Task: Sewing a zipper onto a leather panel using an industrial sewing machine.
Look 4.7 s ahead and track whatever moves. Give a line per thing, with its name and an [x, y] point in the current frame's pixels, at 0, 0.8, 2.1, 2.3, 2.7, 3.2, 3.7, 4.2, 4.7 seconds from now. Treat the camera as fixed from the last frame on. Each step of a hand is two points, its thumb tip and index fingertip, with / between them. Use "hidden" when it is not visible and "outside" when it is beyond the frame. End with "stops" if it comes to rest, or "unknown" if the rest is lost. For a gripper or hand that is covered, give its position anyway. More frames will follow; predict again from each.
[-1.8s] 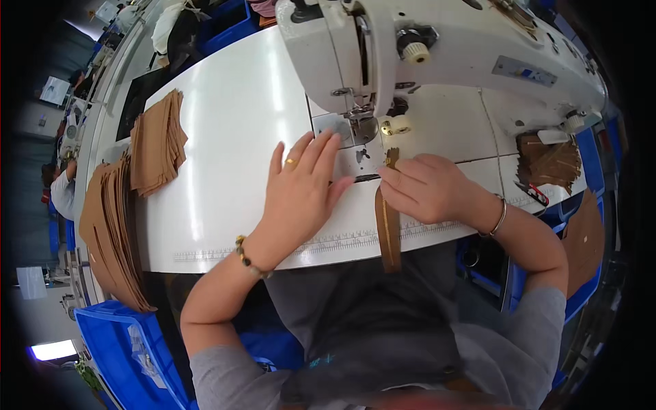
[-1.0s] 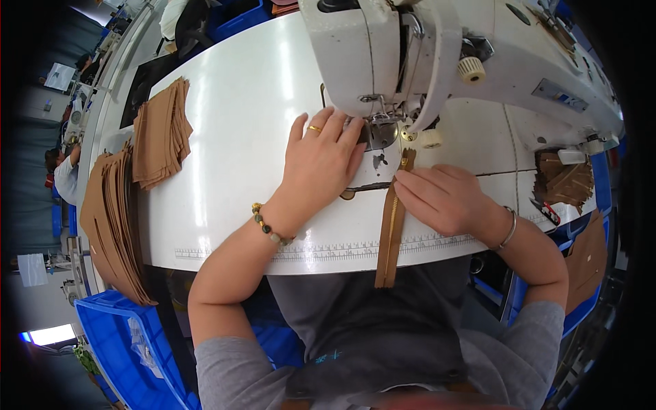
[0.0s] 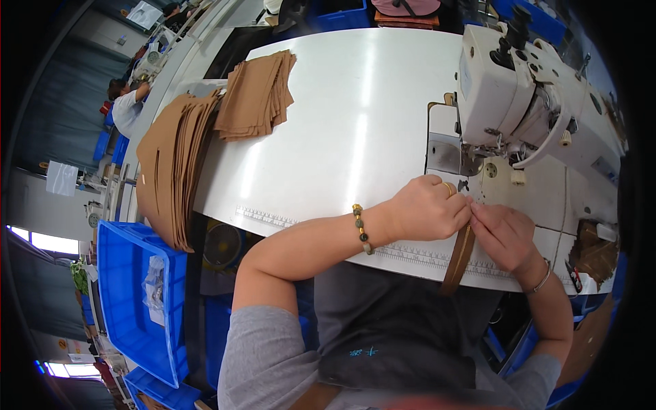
brown zipper with gold teeth: [464, 241] [462, 241] [488, 256] [484, 253] [476, 245] [484, 253] [492, 243] [465, 304] [442, 327]
small brown rectangular lining piece: [250, 96] [262, 85] [462, 237] [460, 236] [460, 237] [464, 237] [469, 227] [471, 216] [474, 223]
left hand: [453, 209]/[455, 209] [260, 105]/[252, 103] [431, 228]/[431, 210] [424, 203]/[425, 192] [426, 211]/[454, 181] [439, 217]/[455, 178] [446, 200]/[458, 164] [416, 287]/[430, 275] [445, 230]/[458, 190]
right hand: [476, 224]/[478, 218] [471, 223]/[469, 215] [477, 211]/[472, 195] [474, 207]/[471, 188] [463, 207]/[464, 185] [475, 209]/[470, 190] [479, 189]/[471, 165] [456, 279]/[450, 256] [439, 308]/[442, 281]

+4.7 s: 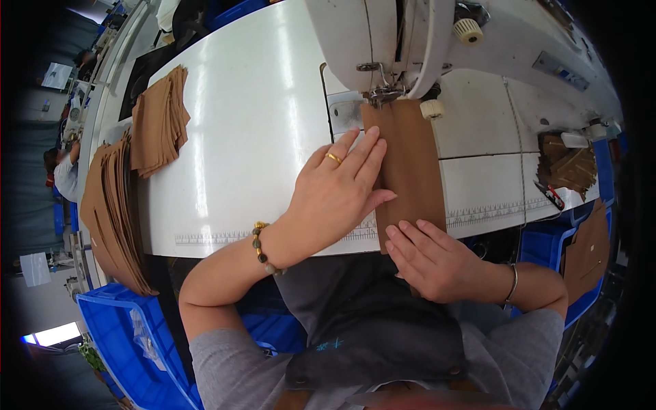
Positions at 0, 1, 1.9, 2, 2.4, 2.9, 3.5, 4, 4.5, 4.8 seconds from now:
brown zipper with gold teeth: [415, 292] [395, 183] [389, 184] [389, 187] [389, 183] [392, 184] [390, 176] [393, 175] [388, 153] [388, 172]
small brown rectangular lining piece: [410, 174] [418, 182] [415, 184] [415, 187] [415, 186] [418, 189] [417, 181] [419, 184] [417, 171] [417, 169]
left hand: [381, 191]/[380, 145] [370, 197]/[377, 142] [375, 194]/[373, 134] [374, 199]/[374, 138] [380, 194]/[373, 130] [386, 202]/[378, 131] [390, 195]/[375, 125] [383, 193]/[376, 127] [376, 204]/[393, 167] [378, 225]/[394, 198]
right hand: [405, 273]/[397, 245] [409, 155]/[398, 141] [402, 154]/[389, 133] [404, 157]/[390, 137] [398, 154]/[388, 133] [406, 157]/[393, 135] [403, 146]/[391, 122] [405, 159]/[395, 134] [407, 253]/[404, 232] [405, 252]/[400, 246]

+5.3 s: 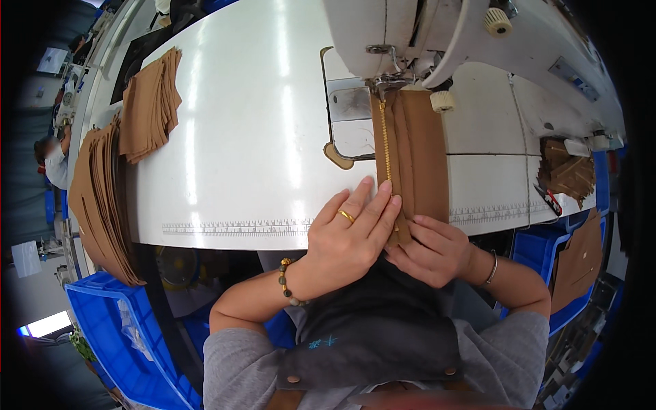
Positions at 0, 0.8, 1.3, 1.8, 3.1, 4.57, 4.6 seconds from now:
brown zipper with gold teeth: [387, 164] [386, 165] [397, 165] [399, 159] hidden [390, 218] [390, 216]
small brown rectangular lining piece: [416, 164] [406, 165] [419, 163] [417, 158] [410, 98] [443, 231] [444, 230]
large brown leather panel with slot: [85, 199] [85, 199] [85, 212] [90, 212] [378, 231] [356, 198] [357, 196]
left hand: [379, 224]/[393, 197] [382, 268]/[388, 226] [99, 211]/[94, 212] [106, 217]/[100, 214] [395, 218]/[396, 149] [365, 127]/[367, 92] [365, 124]/[366, 90]
right hand: [393, 252]/[394, 246] [387, 191]/[378, 129] [398, 189]/[389, 119] [400, 188]/[392, 119] [401, 163]/[390, 123] [397, 180]/[395, 137] [398, 178]/[395, 137]

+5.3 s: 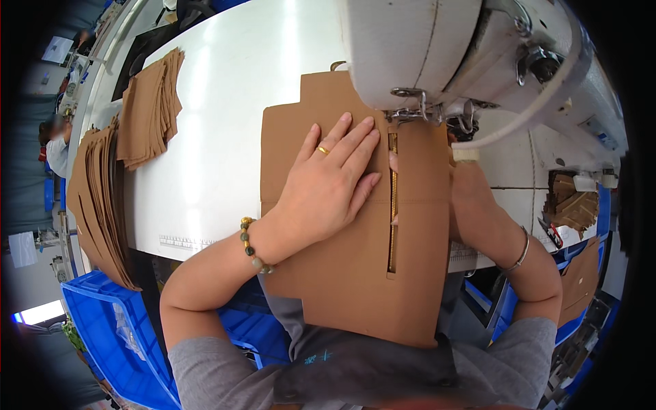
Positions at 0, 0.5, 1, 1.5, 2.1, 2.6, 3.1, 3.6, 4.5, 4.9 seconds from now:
small brown rectangular lining piece: hidden hidden hidden hidden hidden [450, 249] [452, 249] [451, 246] [451, 226] [453, 229]
large brown leather panel with slot: [359, 205] [360, 201] [361, 200] [360, 200] [360, 200] [360, 197] [359, 197] [357, 195] stops
left hand: [371, 175]/[372, 133] [370, 178]/[385, 141] [368, 175]/[387, 138] [365, 171]/[386, 137] [385, 181]/[386, 137] [386, 185]/[386, 140] stops
right hand: [407, 205]/[391, 160] [410, 206]/[395, 162] [410, 205]/[395, 159] [413, 202]/[397, 158] [468, 148]/[474, 143] [413, 192]/[406, 142] [414, 188]/[405, 140] [409, 190]/[404, 141] [456, 120]/[454, 105] [474, 105]/[463, 96]

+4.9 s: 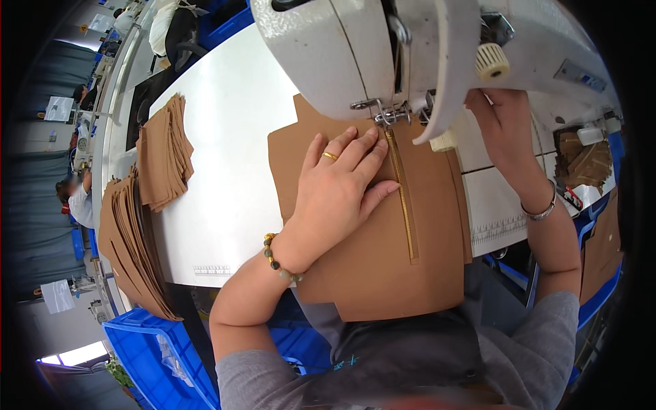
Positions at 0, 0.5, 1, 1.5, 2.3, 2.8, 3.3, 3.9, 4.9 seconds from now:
brown zipper with gold teeth: [402, 191] [404, 192] [406, 192] [404, 185] [403, 176] [402, 175] [399, 175] [398, 168] [402, 169]
small brown rectangular lining piece: [466, 215] [467, 233] [467, 233] [467, 226] [468, 218] [468, 217] [459, 181] [436, 200] [458, 171]
large brown leather panel with slot: [367, 197] [367, 198] [369, 197] [367, 191] [366, 184] [364, 183] [366, 183] [359, 174] [367, 179]
left hand: [390, 187]/[380, 143] [389, 188]/[382, 143] [389, 187]/[385, 147] [390, 183]/[383, 138] [390, 174]/[380, 131] [386, 171]/[376, 132] [382, 276]/[405, 234] [343, 235]/[356, 222] [396, 276]/[410, 240]
right hand: [457, 88]/[446, 81] [405, 189]/[395, 139] [408, 188]/[397, 141] [408, 187]/[396, 134] [407, 176]/[394, 126] [408, 155]/[408, 128] [469, 222]/[475, 213] [420, 253]/[415, 241] [434, 271]/[421, 257]

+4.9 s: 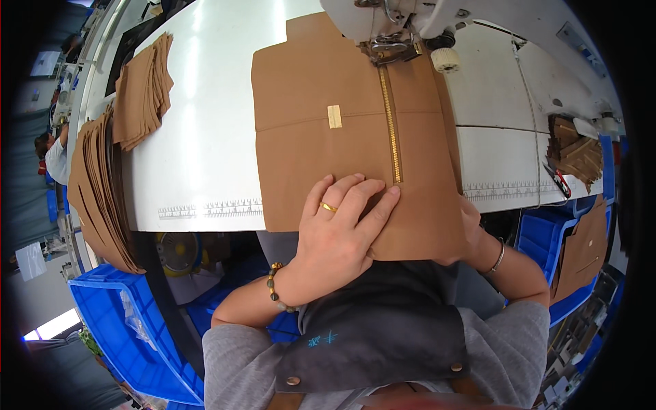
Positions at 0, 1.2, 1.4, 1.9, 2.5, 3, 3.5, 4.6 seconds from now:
brown zipper with gold teeth: [392, 118] [391, 122] [390, 122] [388, 120] [388, 94] [383, 72] stops
large brown leather panel with slot: [354, 123] [353, 123] [352, 122] [351, 122] [349, 100] [348, 77] [346, 68] [327, 48]
left hand: [376, 230]/[395, 191] [381, 217]/[390, 184] [390, 197]/[383, 125] [393, 202]/[377, 128] [391, 171]/[379, 95] [386, 142]/[373, 79] [378, 149]/[378, 112] [387, 127]/[374, 78]
right hand: [416, 232]/[404, 213] [411, 217]/[410, 196] [410, 221]/[410, 200] [405, 194]/[397, 126] [411, 164]/[402, 110] [407, 153]/[400, 108] [408, 158]/[404, 124] [402, 125]/[393, 85]

